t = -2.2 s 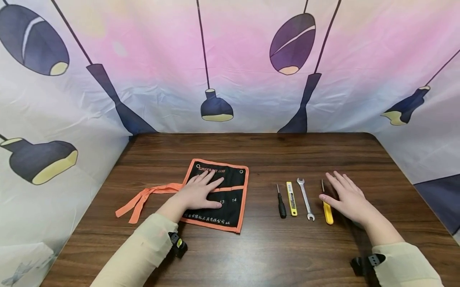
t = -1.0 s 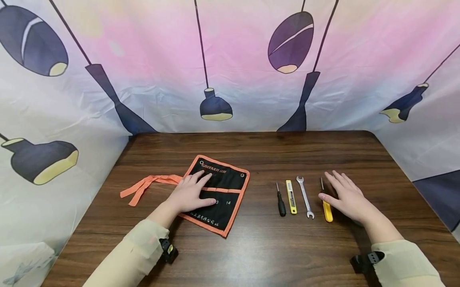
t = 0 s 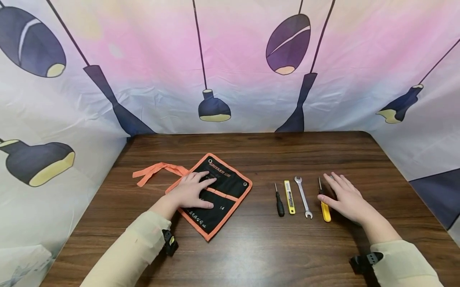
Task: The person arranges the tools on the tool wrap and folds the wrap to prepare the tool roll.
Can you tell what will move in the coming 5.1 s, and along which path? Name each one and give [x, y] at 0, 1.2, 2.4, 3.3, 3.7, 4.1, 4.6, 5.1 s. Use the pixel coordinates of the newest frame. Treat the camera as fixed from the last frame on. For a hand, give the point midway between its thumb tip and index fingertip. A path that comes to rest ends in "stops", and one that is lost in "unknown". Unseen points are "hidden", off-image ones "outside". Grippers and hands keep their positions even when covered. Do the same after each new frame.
left hand: [209, 192] [208, 192] [205, 190] [204, 197] [204, 197] [204, 197] [209, 202] [211, 208]
right hand: [317, 186] [315, 185] [316, 186] [320, 187] [327, 187] [333, 191] [336, 197] [342, 199]

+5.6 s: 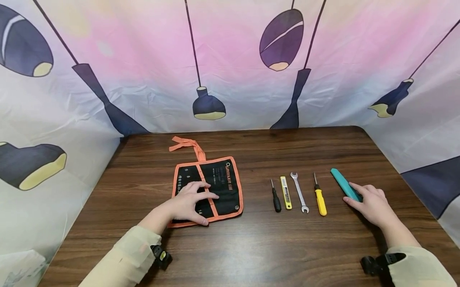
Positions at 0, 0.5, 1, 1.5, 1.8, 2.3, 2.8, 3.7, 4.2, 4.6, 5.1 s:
teal sheathed knife: [349, 191] [348, 188] [344, 186] [342, 182] [339, 181] [332, 179] [322, 179] [309, 180] [295, 182] [286, 186] [274, 197]
right hand: [343, 191] [343, 189] [340, 186] [338, 183] [336, 181] [329, 180] [318, 180] [304, 181] [290, 183] [281, 188] [269, 199]

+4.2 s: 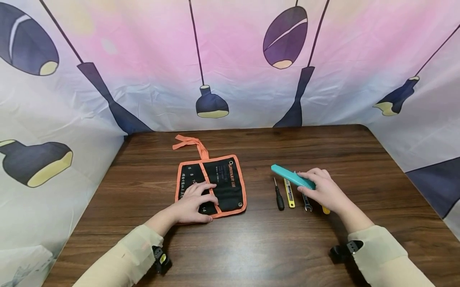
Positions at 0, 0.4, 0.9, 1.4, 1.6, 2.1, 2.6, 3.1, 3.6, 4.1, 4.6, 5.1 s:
teal sheathed knife: [298, 180] [289, 184] [278, 195] [270, 202] [266, 204] [261, 205] [256, 206] [251, 205] [246, 205] [239, 206] [233, 206] [234, 206]
right hand: [293, 182] [284, 187] [273, 197] [264, 204] [261, 206] [255, 206] [250, 207] [245, 206] [238, 207] [232, 207] [225, 208] [241, 204]

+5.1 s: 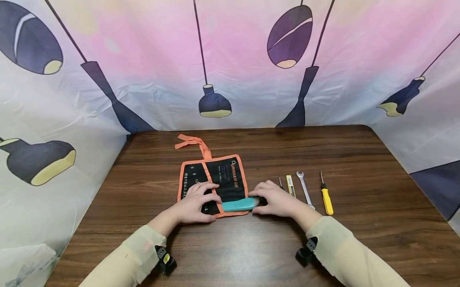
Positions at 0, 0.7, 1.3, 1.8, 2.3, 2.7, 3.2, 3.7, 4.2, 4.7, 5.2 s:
teal sheathed knife: [236, 206] [237, 205] [234, 205] [232, 205] [231, 205] [230, 206] stops
right hand: [243, 204] [247, 203] [241, 203] [236, 204] [232, 205] [229, 205] [226, 206] [222, 208] [221, 208] [222, 207] [243, 196]

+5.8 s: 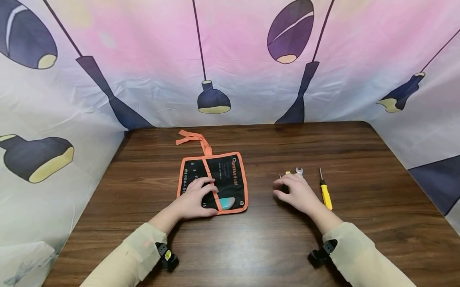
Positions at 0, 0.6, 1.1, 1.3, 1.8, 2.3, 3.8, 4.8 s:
yellow-handled screwdriver: [326, 191] [326, 191] [326, 191] [325, 190] [328, 191] [330, 192] [334, 190] [317, 181]
right hand: [269, 189] [291, 184] [306, 185] [311, 186] [317, 187] [321, 189] [331, 191] [314, 183]

